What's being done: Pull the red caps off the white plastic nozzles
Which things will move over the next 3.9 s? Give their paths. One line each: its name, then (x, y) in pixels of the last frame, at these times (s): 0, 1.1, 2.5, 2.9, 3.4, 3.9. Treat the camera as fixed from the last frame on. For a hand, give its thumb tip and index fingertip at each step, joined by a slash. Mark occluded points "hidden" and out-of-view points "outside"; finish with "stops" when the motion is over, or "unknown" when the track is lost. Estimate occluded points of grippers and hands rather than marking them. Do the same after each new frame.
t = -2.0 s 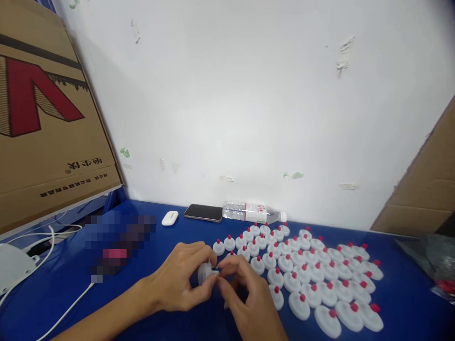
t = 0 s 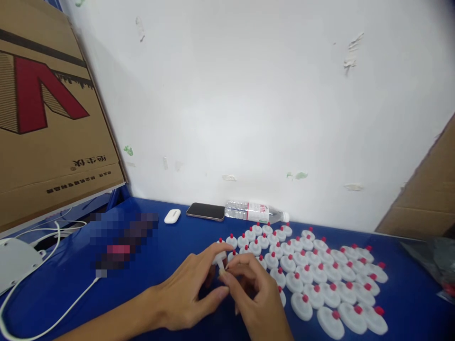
white plastic nozzle: (220, 260) (220, 262) (219, 272) (219, 274) (218, 272) hidden
left hand: (222, 287)/(230, 249) (222, 284)/(235, 246) (218, 290)/(234, 276) (216, 292)/(234, 276) (216, 288)/(233, 270) (223, 277)/(222, 284)
right hand: (224, 268)/(227, 272) (220, 274)/(224, 277) (219, 282)/(224, 289) (219, 283)/(224, 292) (220, 280)/(224, 288) (225, 275)/(224, 279)

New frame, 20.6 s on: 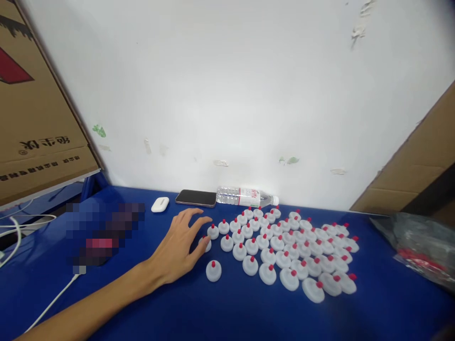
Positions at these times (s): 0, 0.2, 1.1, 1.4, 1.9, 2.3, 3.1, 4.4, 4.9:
white plastic nozzle: (206, 244) (206, 249) (207, 246) (216, 255) (216, 265) (219, 270) (220, 281) (227, 284) (225, 292)
left hand: (205, 236)/(211, 223) (206, 237)/(212, 231) (210, 250)/(213, 249) (210, 269)/(222, 258) (213, 277)/(227, 263) (214, 269)/(219, 261) (207, 271)/(210, 279) (198, 225)/(187, 243) (198, 238)/(196, 244)

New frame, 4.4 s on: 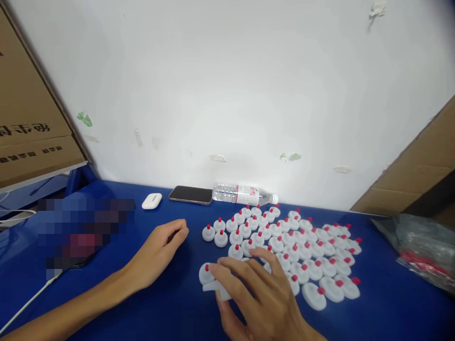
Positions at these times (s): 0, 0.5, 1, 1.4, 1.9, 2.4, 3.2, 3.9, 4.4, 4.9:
white plastic nozzle: (206, 275) (206, 275) (206, 275) (206, 275) (206, 275) (206, 275) (212, 290) (215, 290) (214, 297) (210, 301)
white plastic nozzle: (221, 288) (219, 296) (213, 314) (211, 309) (202, 295) (187, 229) (182, 235) stops
left hand: (190, 224)/(178, 243) (191, 237)/(188, 244) (191, 240)/(192, 243) (189, 236)/(189, 245) (192, 274)/(192, 293) (185, 224)/(182, 229) (205, 285)/(198, 295) (203, 282)/(207, 295) (207, 284)/(198, 305) (210, 278)/(190, 307)
right hand: (226, 286)/(213, 268) (223, 296)/(213, 292) (207, 319)/(206, 305) (210, 310)/(206, 297) (215, 304)/(212, 288) (223, 279)/(216, 265) (212, 302)/(208, 303) (212, 303)/(206, 302) (206, 311)/(205, 310) (209, 302)/(201, 310)

